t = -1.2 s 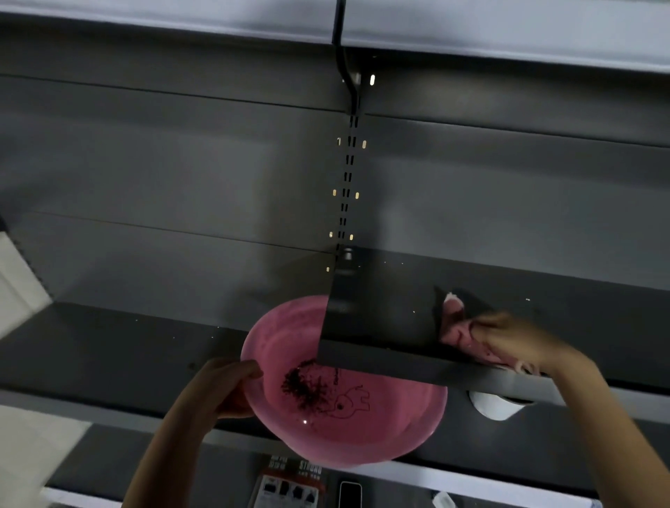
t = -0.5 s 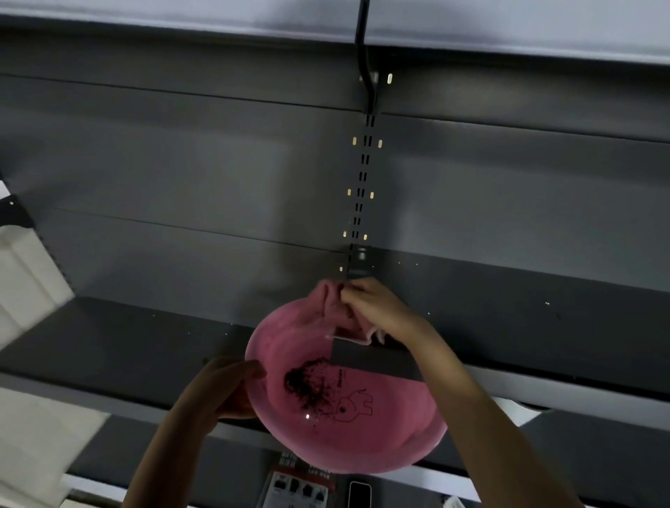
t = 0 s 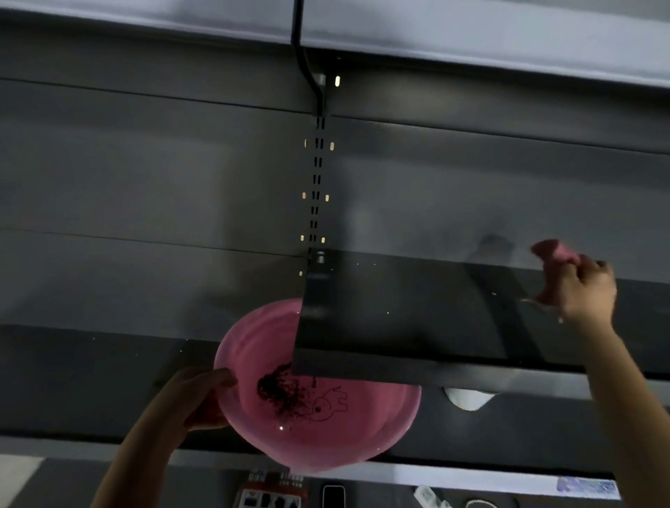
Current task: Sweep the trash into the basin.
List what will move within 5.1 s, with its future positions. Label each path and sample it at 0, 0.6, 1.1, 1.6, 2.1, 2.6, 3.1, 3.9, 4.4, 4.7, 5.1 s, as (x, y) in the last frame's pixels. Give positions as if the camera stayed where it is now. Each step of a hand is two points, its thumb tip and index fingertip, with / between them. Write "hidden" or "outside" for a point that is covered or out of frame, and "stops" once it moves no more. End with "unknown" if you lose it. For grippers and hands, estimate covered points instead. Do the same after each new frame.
pink plastic basin: (317, 384) (316, 377) (306, 362) (307, 359) (306, 354) (316, 368) (330, 386) (323, 377) (326, 383) (325, 383) (304, 389)
pink cleaning cloth: (556, 270) (375, 286) (328, 288) (450, 266) (295, 285) (349, 275) (464, 269) (348, 290) (539, 329) (425, 336) (275, 312)
left hand: (235, 382)/(233, 386) (236, 375)/(237, 378) (236, 361)/(234, 364) (234, 361)/(235, 364) (231, 355)/(232, 357) (241, 359)/(241, 360) (247, 374)/(249, 375) (245, 369)/(246, 369) (251, 373)/(251, 375) (245, 377)/(249, 378) (229, 383)/(232, 387)
right hand: (571, 261)/(555, 271) (375, 303)/(366, 285) (347, 277)/(335, 285) (433, 267)/(433, 261) (303, 290)/(289, 287) (369, 259)/(359, 268) (451, 284)/(436, 273) (364, 279)/(353, 277) (528, 328)/(537, 325) (424, 330)/(429, 342) (285, 296)/(279, 312)

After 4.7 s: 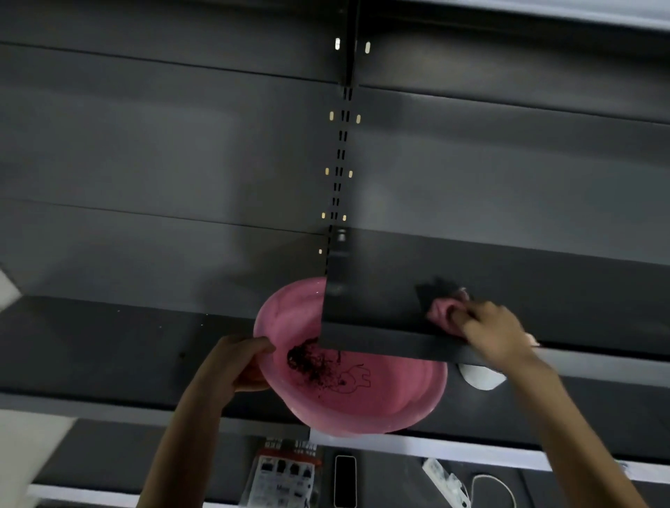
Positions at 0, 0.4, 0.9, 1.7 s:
pink plastic basin: (350, 357) (329, 362) (332, 358) (287, 362)
pink cleaning cloth: (452, 314) (304, 286) (443, 306) (222, 333)
left hand: (273, 348)/(276, 350) (258, 354)/(260, 358) (254, 354)/(256, 356) (208, 375)/(212, 379)
right hand: (452, 308)/(455, 320) (314, 271)/(308, 286) (440, 298)/(439, 315) (228, 341)/(226, 341)

